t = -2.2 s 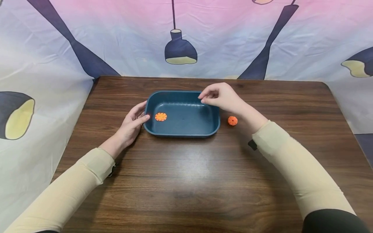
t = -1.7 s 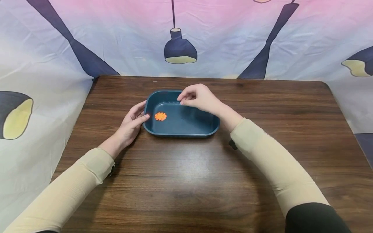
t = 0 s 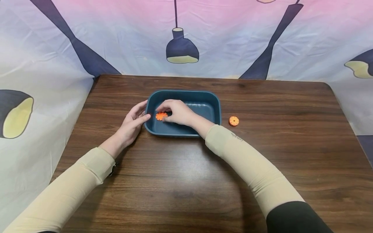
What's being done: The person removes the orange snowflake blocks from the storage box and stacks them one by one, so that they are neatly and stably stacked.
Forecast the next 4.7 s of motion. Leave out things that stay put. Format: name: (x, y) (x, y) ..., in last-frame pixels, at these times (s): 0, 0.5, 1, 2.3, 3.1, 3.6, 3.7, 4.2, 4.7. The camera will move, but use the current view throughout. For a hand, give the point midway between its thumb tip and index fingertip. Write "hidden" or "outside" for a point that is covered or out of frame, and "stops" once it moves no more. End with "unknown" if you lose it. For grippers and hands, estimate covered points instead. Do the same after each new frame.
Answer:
orange snowflake block: (163, 116) (163, 117) (163, 117) (188, 96) (225, 106) (234, 113) (234, 115) (234, 120) (234, 120)
right hand: (153, 115) (155, 117) (155, 118) (184, 93) (222, 103) (231, 109) (230, 111) (230, 115) (231, 117)

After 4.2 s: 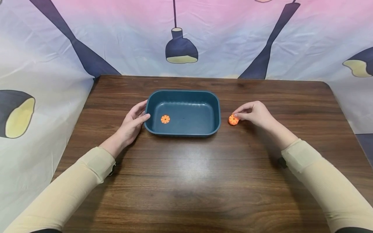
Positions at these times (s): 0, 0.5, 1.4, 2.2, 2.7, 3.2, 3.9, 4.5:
right hand: (230, 115) (230, 116) (215, 104) (177, 106) (165, 111) (160, 116) (158, 118) (162, 117)

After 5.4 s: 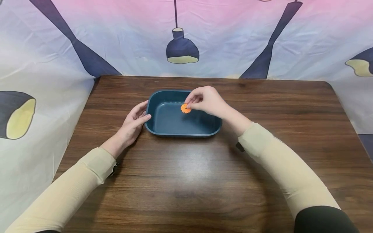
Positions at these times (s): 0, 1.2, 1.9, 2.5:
orange snowflake block: (186, 108) (234, 116) (236, 119) (235, 119)
right hand: (182, 105) (231, 112) (233, 115) (232, 116)

